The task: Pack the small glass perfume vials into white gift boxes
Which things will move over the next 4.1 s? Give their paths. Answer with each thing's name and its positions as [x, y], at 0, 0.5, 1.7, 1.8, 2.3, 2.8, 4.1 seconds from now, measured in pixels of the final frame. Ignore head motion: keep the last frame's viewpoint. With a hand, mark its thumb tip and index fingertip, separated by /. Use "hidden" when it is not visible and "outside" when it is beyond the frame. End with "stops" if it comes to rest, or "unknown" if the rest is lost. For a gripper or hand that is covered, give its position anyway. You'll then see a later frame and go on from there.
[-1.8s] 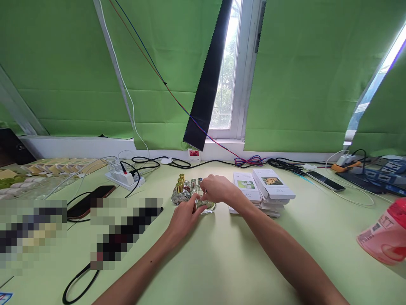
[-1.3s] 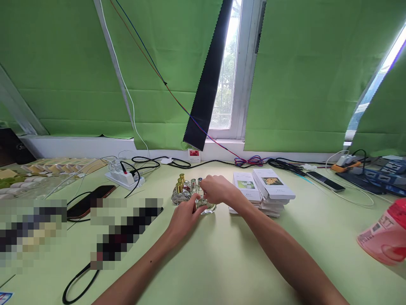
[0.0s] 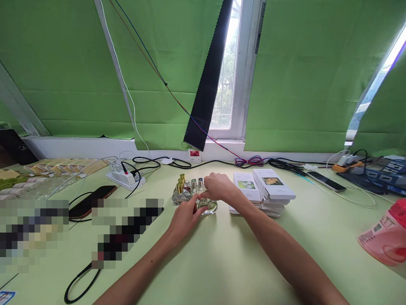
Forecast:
left hand: [206, 206]/[202, 204] [206, 205]/[202, 203] [207, 206]/[203, 203] [207, 206]/[202, 204] [207, 205]/[202, 204] [207, 206]/[202, 204] [211, 215]/[201, 217]

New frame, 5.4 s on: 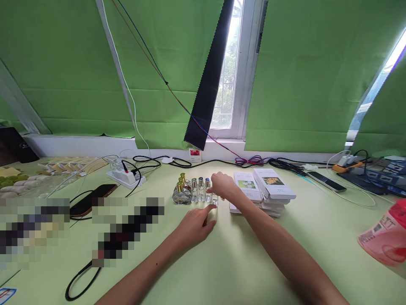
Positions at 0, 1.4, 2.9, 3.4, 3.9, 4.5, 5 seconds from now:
left hand: [213, 221]/[217, 210] [194, 191]/[182, 178] [198, 194]/[181, 180] [199, 195]/[182, 179] [201, 195]/[183, 178] [191, 191]/[188, 188] [205, 210]/[203, 217]
right hand: [207, 193]/[214, 189] [211, 199]/[211, 181] [215, 199]/[217, 183] [212, 198]/[219, 183] [212, 201]/[222, 182] [211, 200]/[216, 179] [216, 199]/[209, 191]

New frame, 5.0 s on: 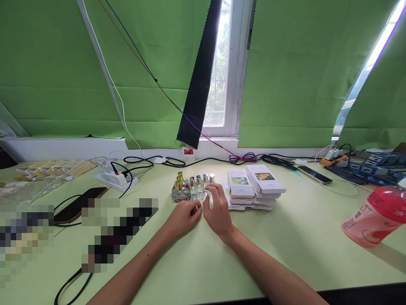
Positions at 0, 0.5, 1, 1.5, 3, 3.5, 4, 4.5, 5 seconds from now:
white gift box with floral picture: [265, 179] [265, 179] [258, 179] [200, 201] [192, 220] [191, 221] [190, 222] stops
round perfume bottle with gold cap: [180, 193] [180, 193] [180, 193] [180, 193] [181, 194] [181, 194] [182, 196] [185, 197] [194, 200]
left hand: [200, 209]/[198, 215] [201, 209]/[200, 215] [201, 211]/[201, 217] [184, 195]/[187, 203] [181, 199]/[176, 184] [181, 199]/[178, 187] [180, 201]/[177, 189] [181, 202]/[183, 191] [188, 204]/[192, 193]
right hand: [210, 197]/[202, 190] [251, 164]/[257, 156] [253, 173]/[258, 166] [199, 208]/[198, 188] [203, 202]/[201, 204] [202, 202]/[200, 206] [203, 200]/[200, 208] [204, 201]/[201, 208] [205, 203]/[203, 203]

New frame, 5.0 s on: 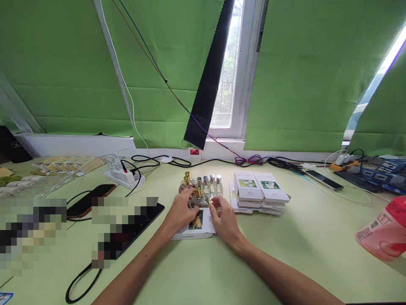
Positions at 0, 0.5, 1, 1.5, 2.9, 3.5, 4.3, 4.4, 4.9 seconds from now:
white gift box with floral picture: [197, 225] [197, 225] [197, 225] [197, 225] [194, 223] [192, 223] [189, 218] stops
round perfume bottle with gold cap: [200, 200] [205, 199] [209, 199] stops
left hand: [195, 204]/[198, 193] [202, 204]/[202, 195] [203, 205]/[205, 197] [203, 195]/[200, 204] [209, 232]/[212, 206] [209, 226]/[207, 206] [194, 212]/[202, 198] stops
right hand: [212, 204]/[209, 203] [215, 207]/[213, 199] [212, 206]/[215, 196] [215, 203]/[216, 196] [215, 208]/[215, 199] [217, 208]/[216, 198] [212, 209]/[215, 185] [211, 211]/[214, 184] [208, 209]/[212, 188]

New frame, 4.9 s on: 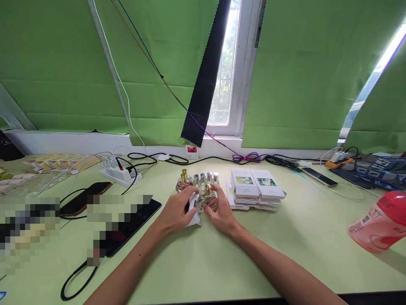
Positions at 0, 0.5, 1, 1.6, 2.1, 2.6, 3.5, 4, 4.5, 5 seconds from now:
round perfume bottle with gold cap: [207, 197] [212, 199] [213, 201] [213, 203] [213, 202] [213, 203] [212, 203] [208, 206] stops
right hand: [205, 206]/[209, 186] [206, 200]/[210, 187] [210, 198]/[212, 189] [208, 203]/[210, 189] [209, 205]/[210, 190] [210, 205]/[211, 189] [212, 199]/[217, 187] [209, 202]/[214, 190] stops

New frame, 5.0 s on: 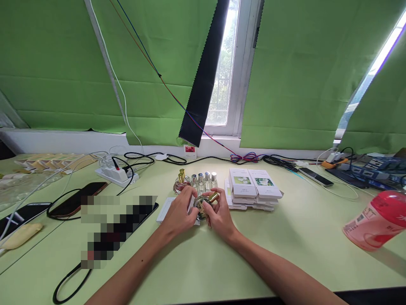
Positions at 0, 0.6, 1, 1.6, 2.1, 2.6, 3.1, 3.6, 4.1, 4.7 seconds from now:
white gift box with floral picture: [177, 210] [176, 211] [176, 210] [177, 209] [176, 210] [176, 210] [176, 210] [177, 210] [181, 208] [190, 208]
left hand: [191, 208]/[196, 199] [191, 202]/[196, 200] [189, 200]/[194, 199] [189, 198]/[194, 197] [189, 199]/[194, 197] [189, 199]/[195, 197] [191, 201]/[196, 198] [192, 200]/[198, 199] [200, 199]/[204, 196] [199, 224]/[203, 197]
right hand: [204, 203]/[210, 192] [201, 205]/[207, 194] [201, 204]/[207, 193] [198, 206]/[206, 196] [196, 208]/[205, 199] [196, 207]/[206, 203] [198, 204]/[207, 205] [196, 204]/[207, 205] [203, 200]/[211, 200] [208, 198]/[214, 198]

